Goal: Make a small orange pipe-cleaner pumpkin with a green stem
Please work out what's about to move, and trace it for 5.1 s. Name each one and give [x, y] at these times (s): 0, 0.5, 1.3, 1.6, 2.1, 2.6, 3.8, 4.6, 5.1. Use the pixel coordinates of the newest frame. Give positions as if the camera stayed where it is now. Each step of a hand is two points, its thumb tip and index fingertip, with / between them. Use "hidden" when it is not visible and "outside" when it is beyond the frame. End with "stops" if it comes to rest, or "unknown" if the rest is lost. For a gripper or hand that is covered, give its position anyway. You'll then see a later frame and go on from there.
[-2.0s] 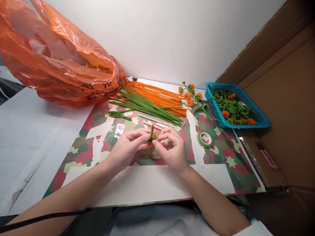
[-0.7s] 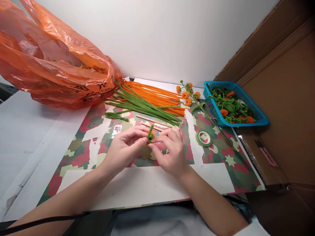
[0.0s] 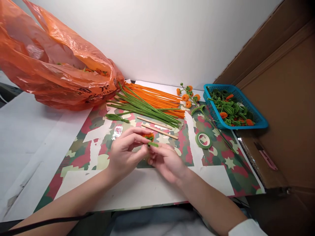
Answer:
left hand: [146, 144]/[150, 146] [148, 139]/[146, 140] [147, 139]/[147, 142] [147, 141]/[146, 143] [147, 141]/[147, 143] [145, 140]/[146, 143] [147, 140]/[147, 143] [149, 139]/[148, 142] [149, 138]/[148, 139]
right hand: [148, 144]/[151, 150] [155, 143]/[151, 143] [151, 141]/[149, 143] [151, 142]/[149, 143] [151, 141]/[150, 144] [152, 143]/[150, 145] [151, 142]/[152, 151] [155, 141]/[152, 153] [148, 140]/[152, 148]

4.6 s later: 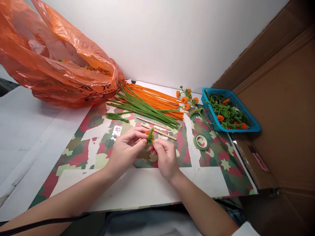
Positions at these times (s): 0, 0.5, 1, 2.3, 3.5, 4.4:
orange pipe-cleaner pumpkin with green stem: [150, 136] [149, 137] [150, 139] [151, 146] [149, 148] [150, 149]
left hand: [149, 139]/[148, 142] [149, 138]/[148, 139] [152, 141]/[152, 135] [155, 146]/[155, 147] [155, 154]/[154, 150] [157, 153]/[153, 150]
right hand: [155, 141]/[152, 153] [148, 140]/[152, 148] [157, 140]/[155, 129] [153, 146]/[155, 147] [154, 151]/[154, 150] [154, 150]/[155, 151]

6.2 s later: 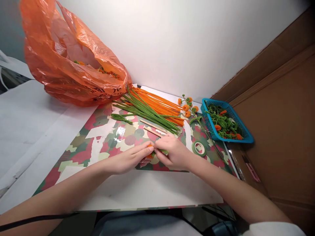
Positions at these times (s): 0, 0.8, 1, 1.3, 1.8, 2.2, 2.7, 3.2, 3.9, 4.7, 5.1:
orange pipe-cleaner pumpkin with green stem: [151, 149] [151, 144] [151, 149] [149, 157] [149, 144] [150, 148] [152, 141] [151, 140] [151, 138] [153, 138] [153, 139]
left hand: [156, 146]/[147, 158] [152, 147]/[150, 152] [153, 144]/[147, 156] [155, 147]/[145, 156] [150, 146]/[152, 148] [152, 151]/[153, 147] [151, 137]/[152, 140] [150, 138]/[151, 139] [152, 136]/[150, 133] [149, 136]/[151, 136] [155, 142]/[149, 142]
right hand: [156, 150]/[159, 157] [154, 147]/[157, 152] [156, 154]/[157, 156] [154, 152]/[160, 158] [153, 146]/[157, 156] [155, 149]/[162, 157] [156, 143]/[155, 136] [155, 141]/[154, 144] [151, 145]/[154, 149] [156, 140]/[157, 150] [158, 141]/[158, 149]

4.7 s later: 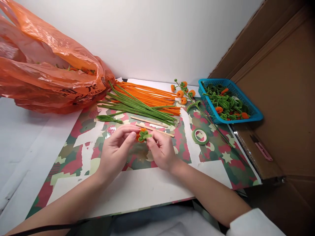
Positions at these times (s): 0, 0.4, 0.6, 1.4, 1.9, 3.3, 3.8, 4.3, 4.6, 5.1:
left hand: [137, 134]/[140, 133] [145, 139]/[139, 140] [145, 139]/[139, 142] [146, 138]/[141, 141] [148, 138]/[141, 142] [144, 140]/[146, 139] [145, 137]/[145, 131] [143, 136]/[143, 136] [143, 133]/[140, 132] [143, 135]/[144, 131]
right hand: [147, 137]/[149, 147] [149, 138]/[151, 146] [149, 139]/[152, 147] [146, 136]/[146, 139] [150, 135]/[151, 140] [148, 135]/[151, 144] [146, 139]/[150, 145] [147, 139]/[152, 148] [148, 137]/[152, 146] [147, 132]/[149, 133]

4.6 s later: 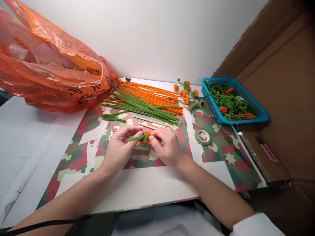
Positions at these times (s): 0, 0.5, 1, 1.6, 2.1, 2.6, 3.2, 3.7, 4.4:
orange pipe-cleaner pumpkin with green stem: [145, 138] [147, 136] [145, 137] [147, 134] [145, 135] [148, 132] [146, 131] [149, 132] [148, 135]
left hand: [146, 133]/[143, 132] [146, 134]/[147, 130] [146, 135]/[148, 130] [146, 139]/[143, 133] [147, 138]/[148, 133] [146, 135]/[143, 134] [145, 133]/[143, 130] [146, 138]/[144, 134] [147, 140]/[146, 138]
right hand: [150, 137]/[155, 145] [150, 131]/[152, 132] [148, 140]/[146, 132] [151, 137]/[148, 135] [151, 135]/[147, 130] [145, 136]/[147, 133] [148, 137]/[150, 126] [148, 137]/[154, 132] [152, 137]/[146, 137]

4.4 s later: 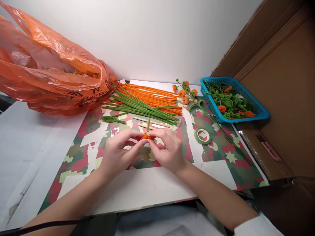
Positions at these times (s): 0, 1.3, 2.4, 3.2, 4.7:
left hand: [146, 141]/[145, 138] [145, 140]/[144, 141] [145, 139]/[142, 144] [145, 143]/[144, 143] [147, 140]/[145, 136]
right hand: [151, 138]/[145, 138] [151, 139]/[147, 141] [149, 141]/[146, 142] [147, 139]/[151, 131] [149, 138]/[146, 137]

